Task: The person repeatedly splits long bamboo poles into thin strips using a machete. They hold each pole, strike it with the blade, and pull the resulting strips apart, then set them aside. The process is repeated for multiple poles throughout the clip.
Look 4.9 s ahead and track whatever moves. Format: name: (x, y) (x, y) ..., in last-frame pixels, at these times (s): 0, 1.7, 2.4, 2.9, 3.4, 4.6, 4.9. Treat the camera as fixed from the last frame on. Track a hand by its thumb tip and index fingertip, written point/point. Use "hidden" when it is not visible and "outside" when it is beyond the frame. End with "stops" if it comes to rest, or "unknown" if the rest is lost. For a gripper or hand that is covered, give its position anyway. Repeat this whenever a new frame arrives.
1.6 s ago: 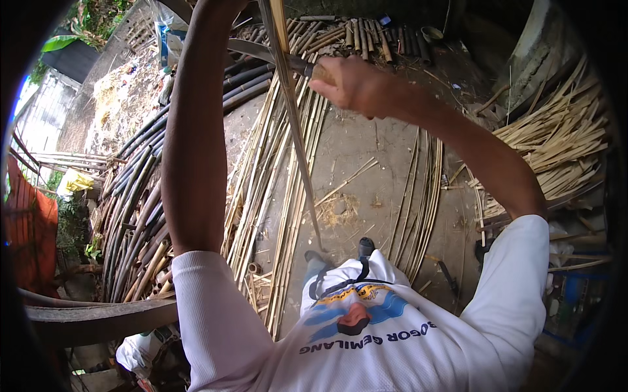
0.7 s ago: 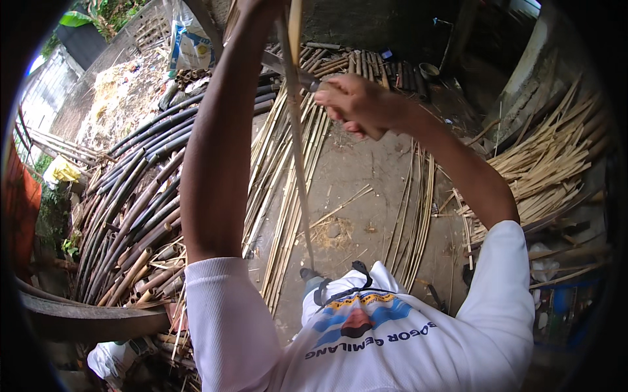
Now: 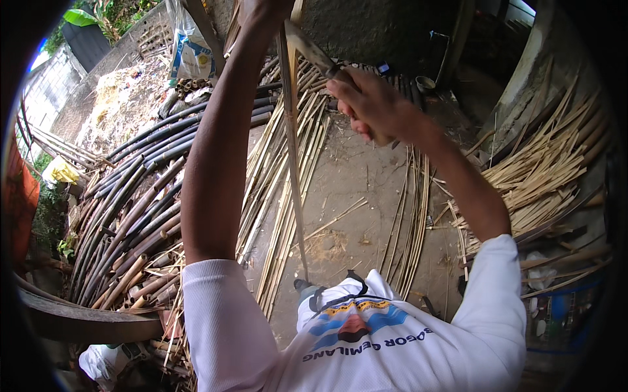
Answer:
machete with wooden handle: (320, 59) (313, 113) (282, 196) (283, 238) (299, 222) (297, 223) (302, 239)
long dark-skinned bamboo strip: (292, 152) (267, 215) (282, 195) (279, 190) (290, 197) (288, 220) (290, 223)
long pale bamboo strip: (293, 54) (296, 170) (293, 157) (282, 168) (293, 169) (290, 193) (292, 214)
left hand: outside (179, 150)/(191, 163) (272, 73)/(262, 83) (295, 80)/(276, 98) (297, 185)/(290, 186) (293, 193)/(288, 195) (293, 189)/(290, 194)
right hand: (328, 87)/(341, 100) (322, 123)/(316, 124) (298, 214)/(307, 216) (299, 254)/(304, 252) (303, 233)/(307, 231) (302, 224)/(305, 226) (312, 249)/(316, 248)

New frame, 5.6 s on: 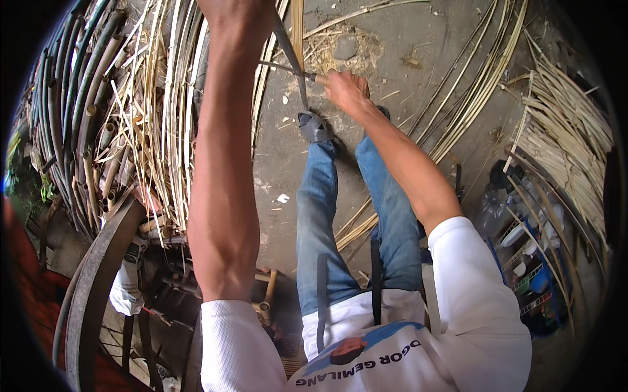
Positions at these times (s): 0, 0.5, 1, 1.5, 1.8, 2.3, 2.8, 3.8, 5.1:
machete with wooden handle: (296, 72) (311, 89) (318, 102) (328, 113) (327, 119) (359, 37) (439, 77) (136, 296) hidden
long dark-skinned bamboo strip: (282, 37) (272, 44) (242, 104) (229, 129) (230, 167) (230, 165) (113, 336) (49, 278) (53, 337)
long pale bamboo strip: (297, 24) (296, 34) (291, 49) (298, 61) (317, 64) (357, 51) outside (39, 281) hidden
left hand: outside outside/(193, 20) (108, 153)/(114, 189) (99, 214)/(110, 238) (93, 261)/(116, 268) (96, 259)/(120, 262) (98, 313)/(124, 318) (174, 339)/(183, 337) (164, 346)/(178, 346)
right hand: (330, 92)/(332, 88) (343, 105)/(345, 101) (352, 115)/(351, 112) (356, 123)/(356, 117) (340, 139)/(345, 138) (339, 57)/(343, 58) (416, 116)/(415, 108) (153, 310)/(148, 298) (94, 366)/(81, 353)

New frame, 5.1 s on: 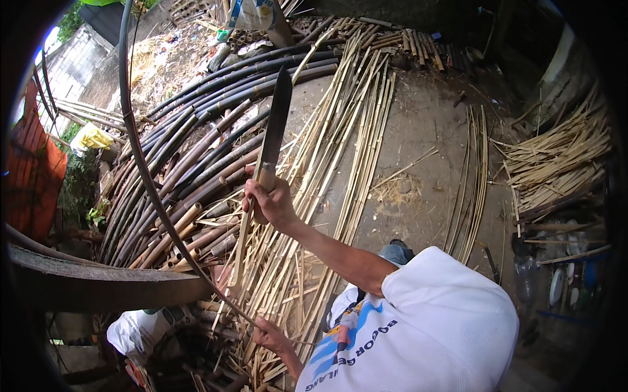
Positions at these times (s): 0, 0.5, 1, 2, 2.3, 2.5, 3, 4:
machete with wooden handle: (274, 132) (280, 239) (229, 216) outside outside outside (510, 78) (464, 136)
long dark-skinned bamboo strip: (142, 171) (135, 220) (207, 185) (362, 98) (423, 51) (461, 52) (488, 90) (420, 126)
long pale bamboo strip: (270, 122) (296, 142) (312, 110) stops
left hand: (256, 317)/(269, 330) (259, 337)/(277, 345) (283, 324)/(292, 334) (377, 220)/(356, 201) (374, 189)/(364, 183) (393, 135)/(385, 127) (474, 29)/(475, 35) (421, 106)/(421, 109)
right hand: (250, 181)/(246, 171) (268, 264)/(269, 265) (226, 231)/(225, 233) outside/(351, 2) outside outside (489, 92)/(486, 96) (462, 164)/(463, 173)

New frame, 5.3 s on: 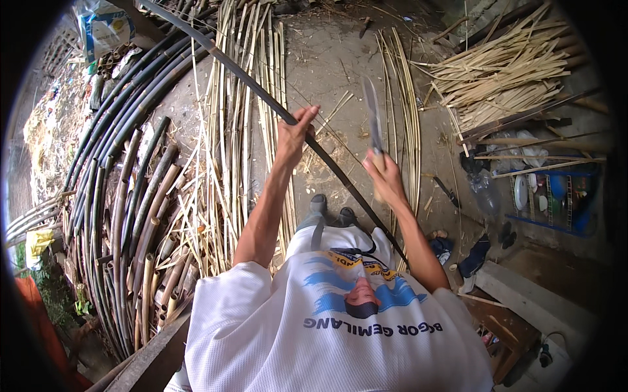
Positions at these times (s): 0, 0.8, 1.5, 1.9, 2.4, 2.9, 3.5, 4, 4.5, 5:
machete with wooden handle: (375, 132) outside outside (464, 14) (414, 53) (356, 104) (348, 138) (462, 135) (359, 41) (353, 79)
long dark-skinned bamboo strip: (294, 122) (292, 119) (285, 106) (307, 95) (310, 92) (323, 89) (273, 78) (281, 86) (339, 116) (354, 129)
left hand: (316, 109)/(319, 113) (330, 171)/(345, 186) (324, 175)/(338, 193) (339, 177)/(352, 197) (353, 181)/(365, 198) (354, 228)/(348, 234) (245, 45)/(262, 53) (254, 58)/(270, 62) (319, 77)/(331, 84) (349, 119)/(359, 129)
right hand: (366, 162)/(369, 156) (373, 29)/(388, 37) (476, 14)/(481, 24) (477, 24)/(473, 22) (426, 74)/(435, 83) (343, 120)/(343, 124) (334, 167)/(339, 163) (469, 158)/(477, 155) (352, 60)/(358, 66) (355, 97)/(360, 98)

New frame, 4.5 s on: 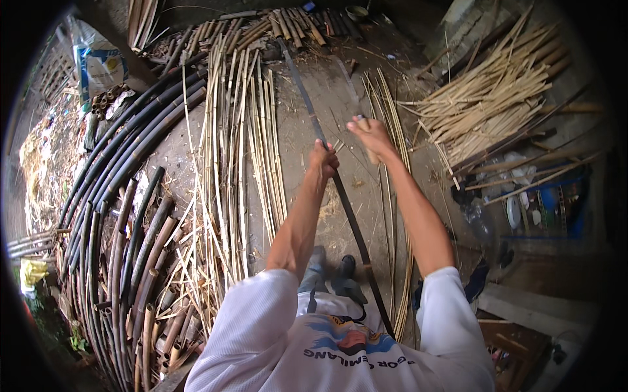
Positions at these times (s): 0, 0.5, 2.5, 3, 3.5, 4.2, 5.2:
machete with wooden handle: (355, 103) (349, 140) (358, 214) (414, 228) (405, 246) (509, 128) (499, 91)
long dark-skinned bamboo strip: (337, 178) (353, 192) (318, 147) (323, 132) (324, 119) (388, 182) (400, 198)
left hand: (316, 140)/(328, 147) (347, 183)/(357, 192) (291, 36)/(292, 50) outside outside (418, 62)/(408, 50) (429, 117)/(440, 101)
right hand: (349, 125)/(354, 130) (351, 159)/(356, 159) (339, 231)/(338, 237) (397, 233)/(393, 236) (396, 253)/(386, 263) (518, 159)/(472, 171) (507, 128)/(463, 136)

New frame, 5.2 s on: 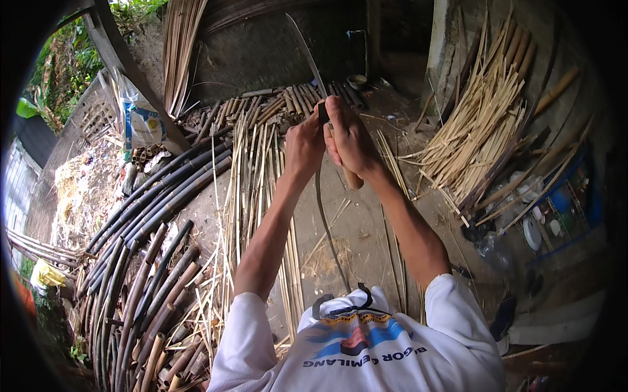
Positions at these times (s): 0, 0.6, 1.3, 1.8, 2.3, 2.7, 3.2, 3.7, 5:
machete with wooden handle: (321, 86) (329, 88) (306, 118) (332, 178) (337, 181) (342, 192) (336, 216) (335, 240) (333, 259)
long dark-skinned bamboo strip: (319, 186) (320, 192) (319, 191) (336, 163) (333, 164) (343, 167) (334, 160) (306, 175) (308, 233)
thin dark bamboo strip: hidden hidden hidden (329, 128) (315, 95) (345, 128) (343, 133) (317, 170) (334, 249)
left hand: (321, 126)/(327, 115) (333, 139)/(331, 134) (321, 90)/(312, 87) (354, 52)/(349, 57) (329, 137)/(325, 135) (341, 135)/(342, 137) (338, 135)/(338, 134) (275, 104)/(273, 98) (292, 208)/(296, 209)
right hand: (331, 101)/(323, 123) (326, 102)/(339, 108) (309, 134)/(314, 127) (338, 183)/(342, 181) (339, 192)/(342, 200) (343, 205)/(337, 209) (336, 223)/(323, 234) (334, 244)/(336, 250) (333, 262)/(328, 271)

